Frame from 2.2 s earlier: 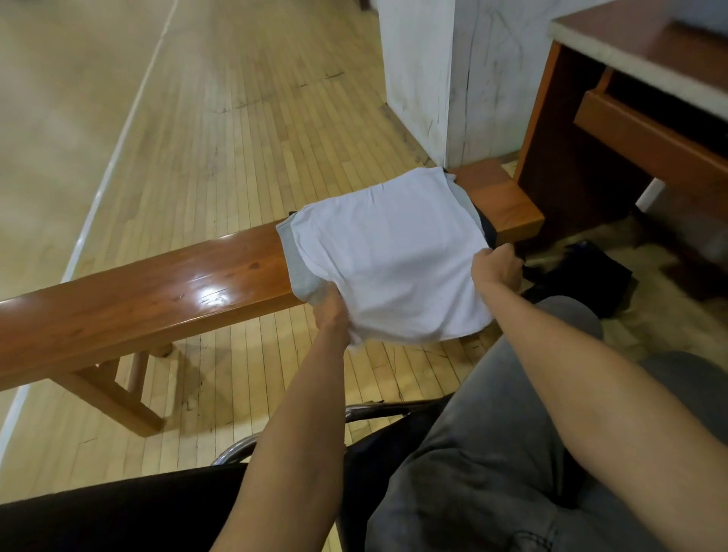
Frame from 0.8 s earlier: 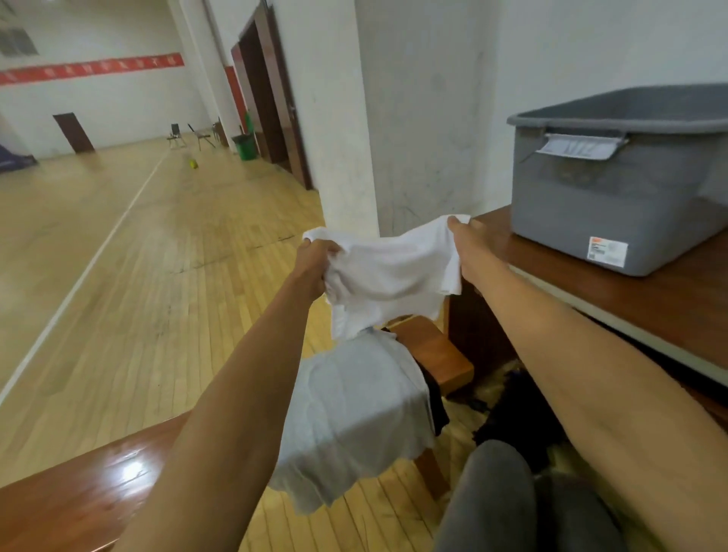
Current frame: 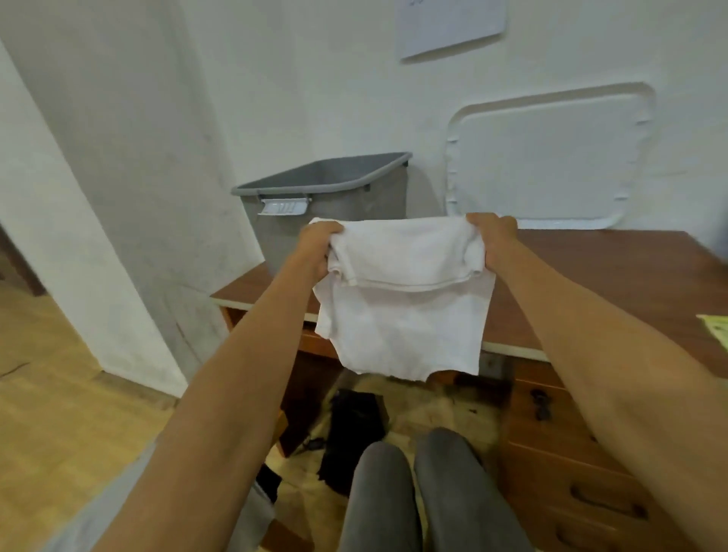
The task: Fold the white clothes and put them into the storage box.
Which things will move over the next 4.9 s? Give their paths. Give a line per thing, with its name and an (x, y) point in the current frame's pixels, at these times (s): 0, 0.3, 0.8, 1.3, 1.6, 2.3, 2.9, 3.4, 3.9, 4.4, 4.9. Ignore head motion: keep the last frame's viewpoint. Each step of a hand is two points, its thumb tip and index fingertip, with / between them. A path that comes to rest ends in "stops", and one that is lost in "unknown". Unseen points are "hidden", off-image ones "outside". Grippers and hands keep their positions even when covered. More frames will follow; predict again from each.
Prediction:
white tank top: (405, 294) (491, 317) (526, 320) (517, 332) (516, 334) (512, 335) (510, 336) (514, 330) stops
left hand: (344, 231)/(339, 233) (439, 228)/(435, 229) (482, 216)/(478, 221) (456, 238)/(453, 245) (448, 225)/(441, 236) (485, 252)/(482, 254) (489, 253)/(480, 248) (457, 239)/(443, 229) (487, 248)/(479, 241) (485, 242)/(477, 234) (483, 247)/(478, 245)
right hand: (465, 217)/(484, 222) (563, 205)/(576, 221) (607, 213)/(605, 216) (581, 237)/(586, 240) (592, 248)/(601, 243) (539, 252)/(542, 260) (558, 251)/(563, 248) (569, 245)/(591, 228) (532, 248)/(550, 242) (529, 242)/(548, 236) (532, 244)/(542, 242)

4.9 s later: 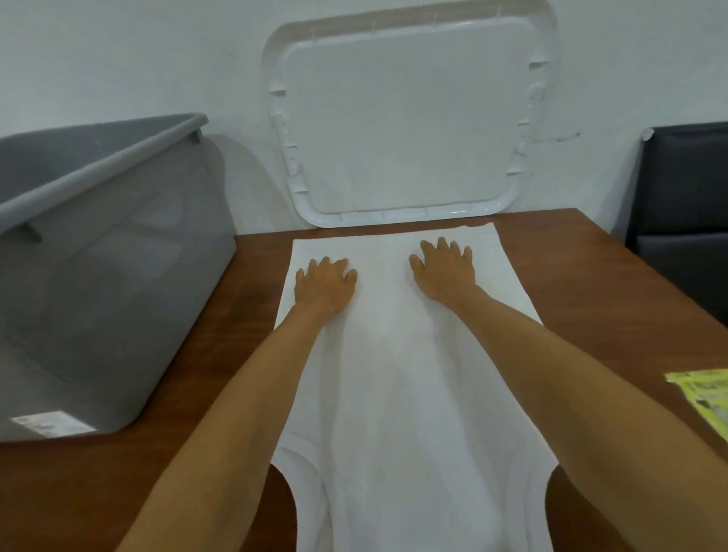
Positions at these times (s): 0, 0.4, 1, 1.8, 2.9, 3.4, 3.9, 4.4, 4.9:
white tank top: (409, 387) (414, 391) (419, 422) (433, 503) outside (432, 461) (418, 379) (406, 346) (408, 342)
left hand: (350, 270)/(343, 262) (399, 346)/(384, 319) (319, 415)/(308, 385) outside outside (338, 480)/(317, 443) (342, 343)/(333, 339) (345, 336)/(341, 335) (324, 289)/(329, 284)
right hand: (416, 256)/(427, 246) (418, 330)/(435, 308) (492, 385)/(500, 366) outside outside (538, 468)/(530, 434) (484, 338)/(474, 337) (464, 324)/(478, 321) (453, 284)/(440, 294)

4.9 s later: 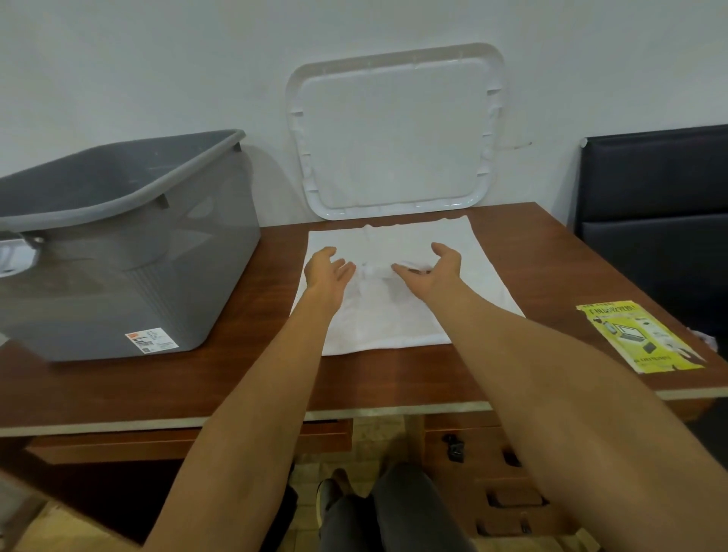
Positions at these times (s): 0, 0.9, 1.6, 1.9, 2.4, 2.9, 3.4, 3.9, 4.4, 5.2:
white tank top: (396, 289) (395, 291) (393, 295) (394, 292) (397, 288) (397, 284) (402, 290) (402, 290) (408, 300) (403, 297)
left hand: (336, 252)/(339, 251) (357, 272)/(359, 253) (361, 254)/(353, 242) (365, 260)/(356, 245) (380, 269)/(374, 256) (371, 296)/(360, 287) (328, 343)/(306, 329) (311, 332)/(293, 329) (286, 331)/(274, 336) (314, 377)/(329, 338)
right hand: (425, 244)/(418, 256) (423, 254)/(427, 245) (428, 242)/(433, 244) (427, 247)/(429, 248) (391, 271)/(405, 257) (407, 285)/(423, 274) (489, 315)/(532, 314) (512, 319)/(521, 317) (539, 309)/(542, 314) (520, 275)/(527, 281)

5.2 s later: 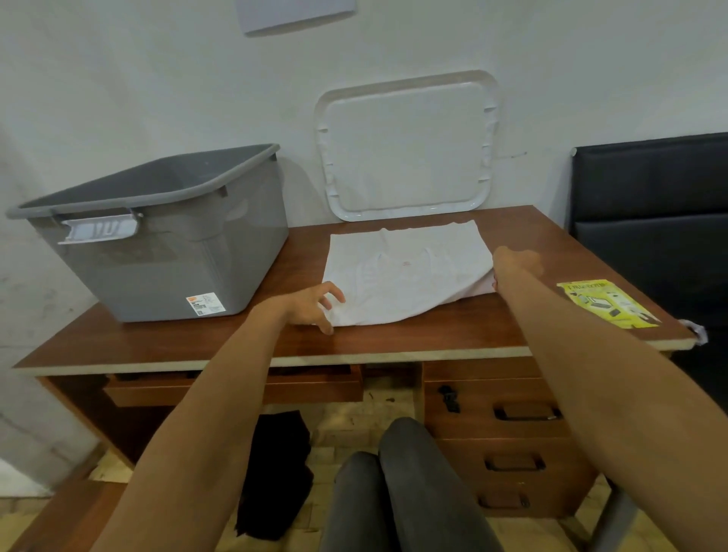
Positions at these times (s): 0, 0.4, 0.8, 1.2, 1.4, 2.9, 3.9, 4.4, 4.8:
white tank top: (406, 271) (406, 272) (404, 265) (406, 261) (407, 262) (407, 248) (404, 253) (397, 278) (399, 287)
left hand: (333, 333)/(345, 304) (325, 323)/(338, 317) (313, 292)/(316, 285) (313, 284)/(323, 288) (330, 296)/(328, 290) (328, 218)/(328, 223) (372, 242)/(365, 235) (359, 274)/(345, 264) (327, 285)/(317, 272)
right hand: (504, 254)/(512, 261) (502, 255)/(512, 261) (510, 248)/(509, 254) (501, 242)/(497, 246) (499, 243)/(499, 247) (472, 215)/(475, 215) (403, 243)/(418, 235) (402, 266)/(412, 254) (353, 288)/(359, 281)

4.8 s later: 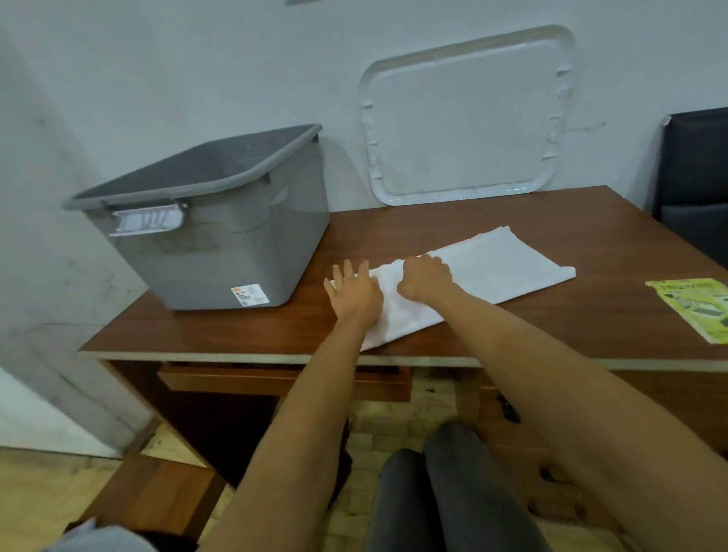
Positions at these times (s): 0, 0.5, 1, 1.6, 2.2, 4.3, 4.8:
white tank top: (453, 282) (457, 277) (452, 278) (503, 266) (487, 268) (452, 243) (380, 165)
left hand: (373, 278)/(362, 263) (346, 277)/(336, 279) (398, 218)/(398, 220) (488, 210)/(494, 206) (497, 250)/(504, 242) (424, 232)/(421, 238) unknown
right hand: (402, 283)/(408, 275) (372, 317)/(377, 312) (454, 268)/(446, 265) (545, 257)/(544, 251) (520, 241)/(527, 234) (470, 212)/(476, 221) unknown

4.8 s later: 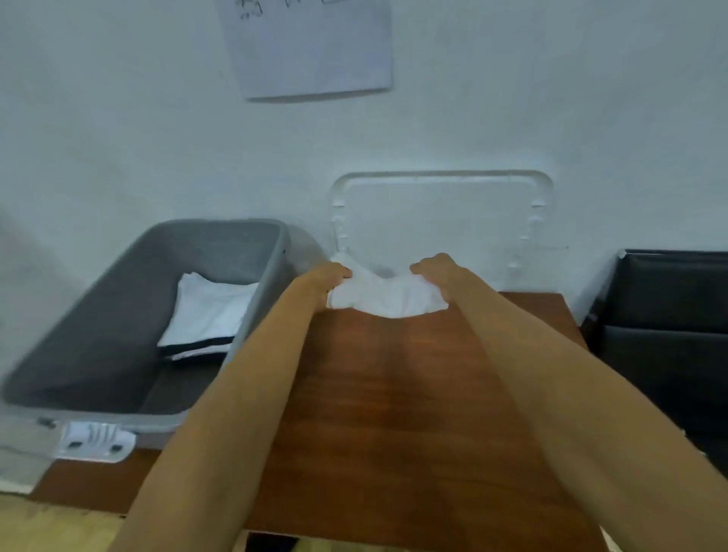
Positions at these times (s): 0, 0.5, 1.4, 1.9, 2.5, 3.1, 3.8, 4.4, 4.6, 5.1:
white tank top: (348, 318) (260, 236) (201, 295) (200, 294) (216, 299) (218, 301) (201, 302) stops

